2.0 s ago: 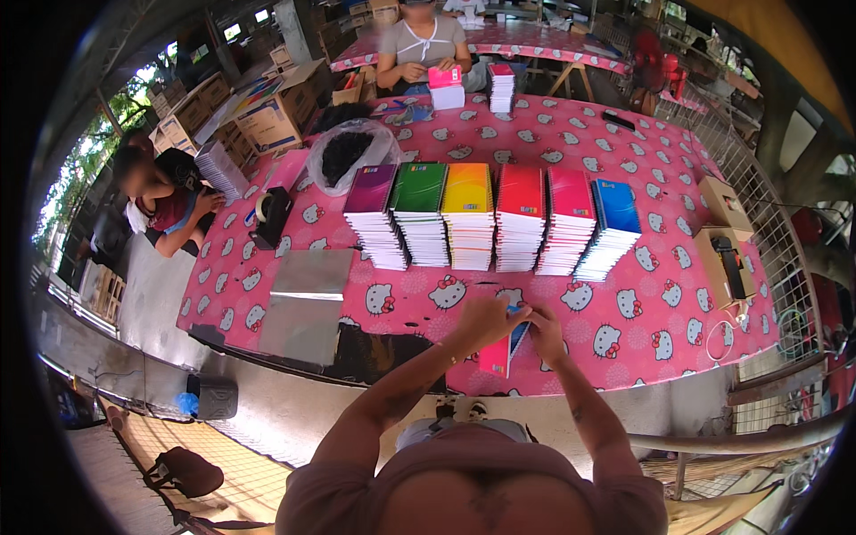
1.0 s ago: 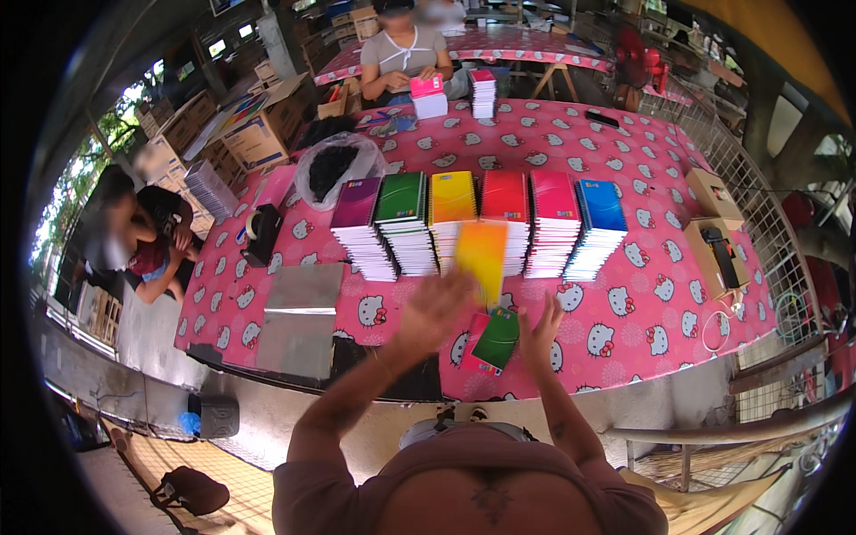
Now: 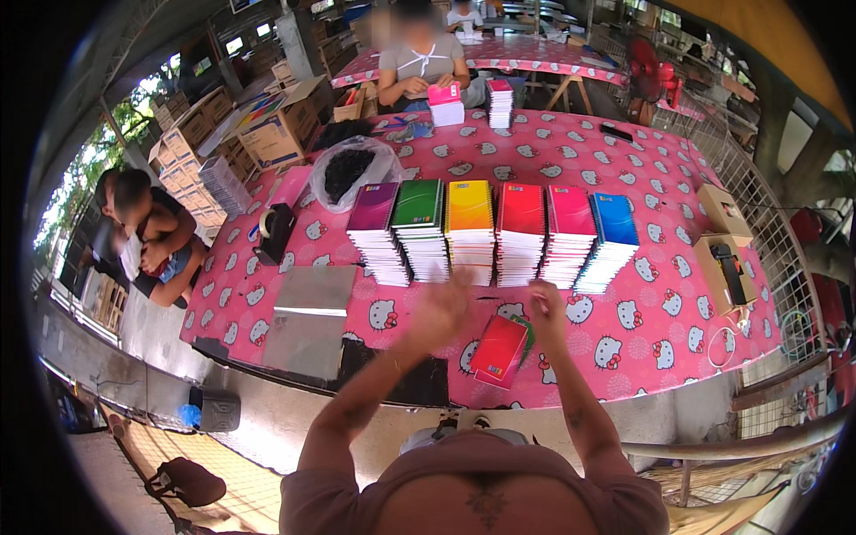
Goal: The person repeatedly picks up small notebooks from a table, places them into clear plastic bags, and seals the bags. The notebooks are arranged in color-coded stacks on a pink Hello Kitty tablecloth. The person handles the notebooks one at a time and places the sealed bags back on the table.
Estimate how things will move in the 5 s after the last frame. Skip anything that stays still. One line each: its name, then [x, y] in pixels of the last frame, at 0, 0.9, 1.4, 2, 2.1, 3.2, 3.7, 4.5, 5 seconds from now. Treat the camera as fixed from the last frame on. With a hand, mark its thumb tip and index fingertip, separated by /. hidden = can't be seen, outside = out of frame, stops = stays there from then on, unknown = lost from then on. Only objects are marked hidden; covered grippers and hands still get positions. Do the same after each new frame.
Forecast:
green spiral notebook: [417, 202] [496, 295] [501, 349] [533, 342] [531, 343] hidden hidden hidden hidden
purple spiral notebook: [373, 206] [373, 206] [370, 207] [509, 353] [505, 354] hidden hidden hidden hidden
bundle of assorted spiral notebooks: hidden hidden hidden hidden hidden [419, 361] [407, 362] [291, 311] [321, 319]
left hand: [467, 308]/[477, 282] [488, 346]/[498, 321] [356, 213]/[338, 217] [507, 348]/[518, 323] [497, 343]/[502, 316] [429, 381]/[424, 340] [407, 373]/[394, 312] [296, 302]/[297, 305] [327, 309]/[323, 319]
right hand: [529, 300]/[527, 291] [514, 300]/[506, 289] [505, 343]/[537, 328] [537, 355]/[531, 351] [534, 353]/[528, 350] [421, 374]/[463, 336] [415, 381]/[437, 348] [345, 337]/[352, 309] [366, 348]/[373, 310]

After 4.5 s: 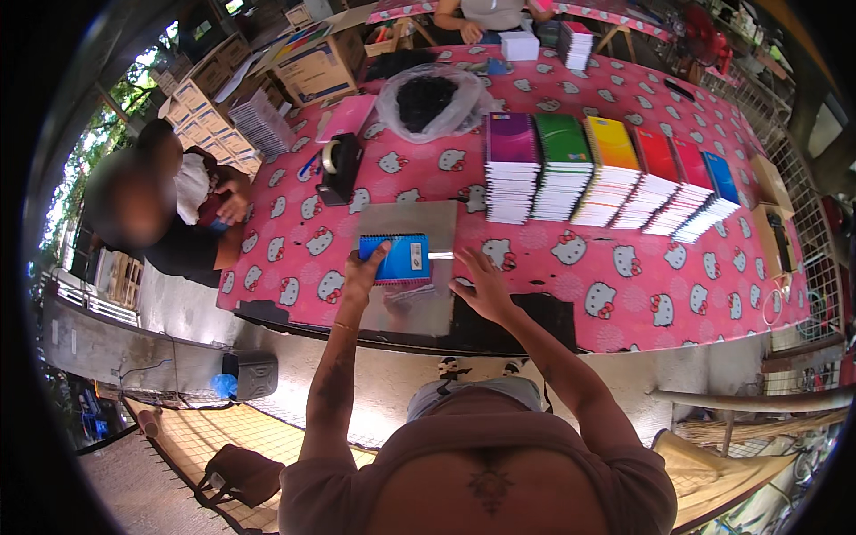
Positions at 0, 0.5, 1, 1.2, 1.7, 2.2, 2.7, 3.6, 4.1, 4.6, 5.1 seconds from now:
bundle of assorted spiral notebooks: [395, 258] [422, 265] stops
clear plastic wrapper: [405, 267] [405, 267] [405, 267] [410, 271] [407, 272] [406, 276] [411, 278] [405, 266] [405, 254] [419, 253] [421, 253]
black tape dispenser: [338, 169] [338, 169] [338, 169] [338, 169] [345, 184] stops
left hand: [391, 246]/[383, 250] [422, 253]/[407, 265] [379, 257]/[382, 264] [350, 212]/[328, 208] [361, 208]/[333, 203] [384, 332]/[384, 321] [387, 330]/[387, 325] [377, 275]/[382, 275] [388, 242]/[390, 242] [429, 220]/[426, 213] [416, 208]/[417, 203]
right hand: [453, 285]/[462, 251] [468, 296]/[473, 251] [462, 287]/[463, 284] [453, 337]/[453, 328] [455, 328]/[455, 323] [446, 329]/[449, 324] [445, 340]/[450, 320] [455, 288]/[457, 258] [410, 309]/[406, 279] [417, 310]/[409, 280] [413, 306]/[403, 277]

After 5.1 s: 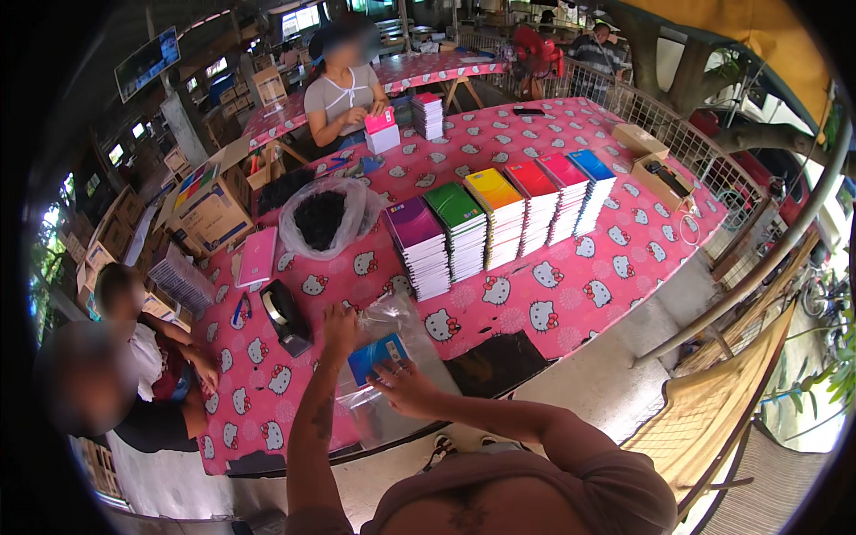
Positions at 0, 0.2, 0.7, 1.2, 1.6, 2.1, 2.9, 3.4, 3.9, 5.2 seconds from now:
clear plastic wrapper: [379, 350] [382, 348] [378, 353] [370, 365] [378, 364] [375, 363] [376, 362] [376, 360] [374, 351] [363, 361]
left hand: [354, 316]/[353, 311] [360, 327]/[356, 312] [374, 363]/[377, 361] [382, 371]/[383, 360] [362, 337]/[359, 325] [288, 335]/[287, 336] [289, 359]/[288, 363] [385, 367]/[369, 379] [358, 372]/[354, 359] [338, 355]/[339, 344]
right hand: [392, 400]/[372, 378] [391, 399]/[371, 377] [387, 403]/[374, 382] [387, 378]/[384, 362] [404, 373]/[396, 359] [404, 378]/[399, 363] [404, 378]/[399, 363] [399, 384]/[392, 364] [371, 302]/[379, 328] [352, 373]/[350, 363]

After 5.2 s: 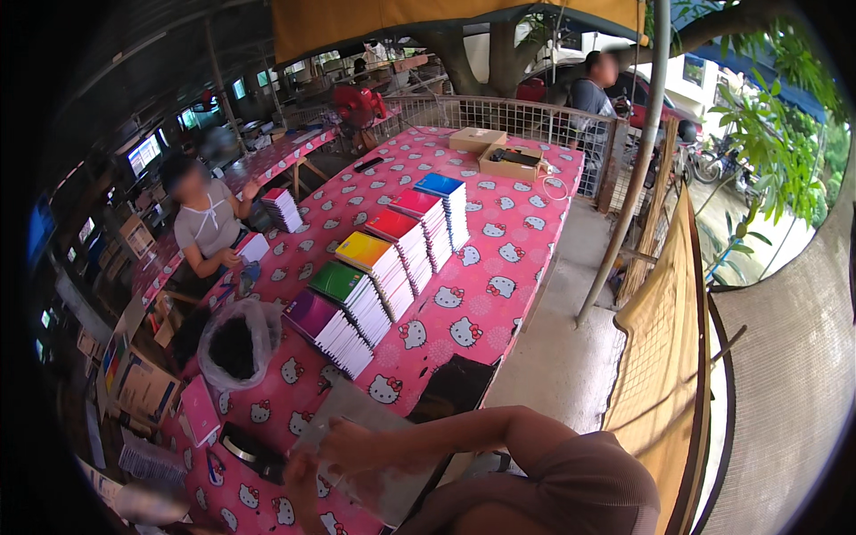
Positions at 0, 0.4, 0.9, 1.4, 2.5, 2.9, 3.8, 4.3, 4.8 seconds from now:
bundle of assorted spiral notebooks: [342, 461] [345, 452] [357, 451] [356, 453] [361, 460] [361, 455] [349, 456] stops
clear plastic wrapper: [338, 457] [341, 450] [354, 446] [351, 450] [358, 457] [358, 451] [341, 455] stops
left hand: [315, 465]/[309, 454] [307, 465]/[305, 455] [331, 441]/[322, 426] [323, 450]/[313, 438] [340, 469]/[327, 459] [331, 446]/[324, 441] [277, 488]/[271, 486] [301, 447]/[302, 444] [320, 443]/[318, 442]
right hand: [336, 473]/[329, 465] [346, 457]/[332, 435] [374, 468]/[346, 458] [329, 430]/[320, 424] [345, 463]/[336, 454] [334, 449]/[321, 432] [342, 447]/[327, 430] [341, 444]/[328, 424] [350, 437]/[338, 421]

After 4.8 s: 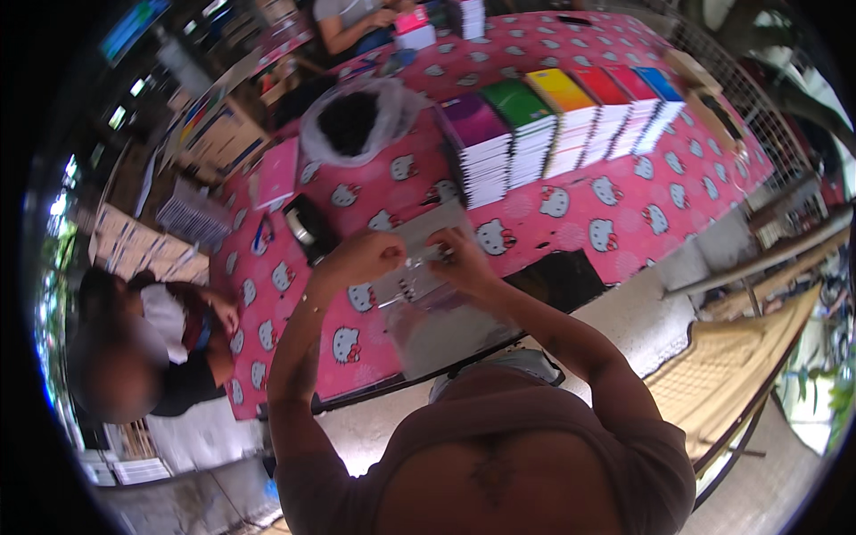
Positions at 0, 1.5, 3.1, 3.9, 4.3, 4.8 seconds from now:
bundle of assorted spiral notebooks: [419, 285] [434, 286] [411, 308] [438, 284] [436, 295] [442, 298]
clear plastic wrapper: [415, 281] [434, 286] [409, 300] [435, 279] [433, 292] [439, 294]
left hand: [400, 261]/[397, 258] [418, 308]/[392, 281] [404, 295]/[407, 281] [427, 261]/[407, 226] [425, 295]/[419, 269] [421, 281]/[418, 277]
right hand: [432, 268]/[430, 244] [455, 291]/[442, 257] [437, 297]/[429, 262] [455, 294]/[441, 275] [442, 298]/[424, 268] [439, 290]/[435, 281]

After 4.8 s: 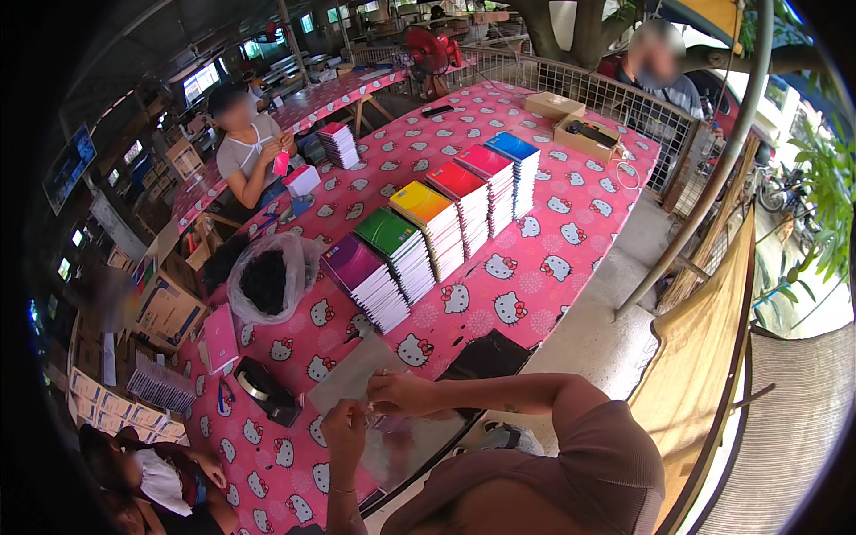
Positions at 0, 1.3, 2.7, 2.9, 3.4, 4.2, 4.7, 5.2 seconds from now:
bundle of assorted spiral notebooks: [385, 417] [389, 420] [385, 411] [387, 402] [385, 409] [309, 456] [264, 468] [264, 468]
clear plastic wrapper: [381, 415] [385, 417] [383, 409] [385, 400] [382, 406] [308, 454] [264, 468] [264, 468]
blue spiral notebook: [512, 146] [512, 146] [512, 146] [512, 146] [512, 146] [512, 146] [512, 146] [536, 193]
left hand: [362, 409]/[358, 406] [374, 414]/[366, 404] [274, 429]/[275, 435] [318, 402]/[315, 401] [370, 392]/[370, 392] [318, 463]/[297, 463] [273, 390]/[248, 393] [494, 174]/[492, 161]
right hand: [380, 412]/[374, 405] [379, 418]/[365, 398] [373, 401]/[360, 391] [382, 396]/[372, 376] [378, 390]/[370, 376] [402, 407]/[391, 380] [506, 248]/[508, 219] [549, 231]/[539, 218]

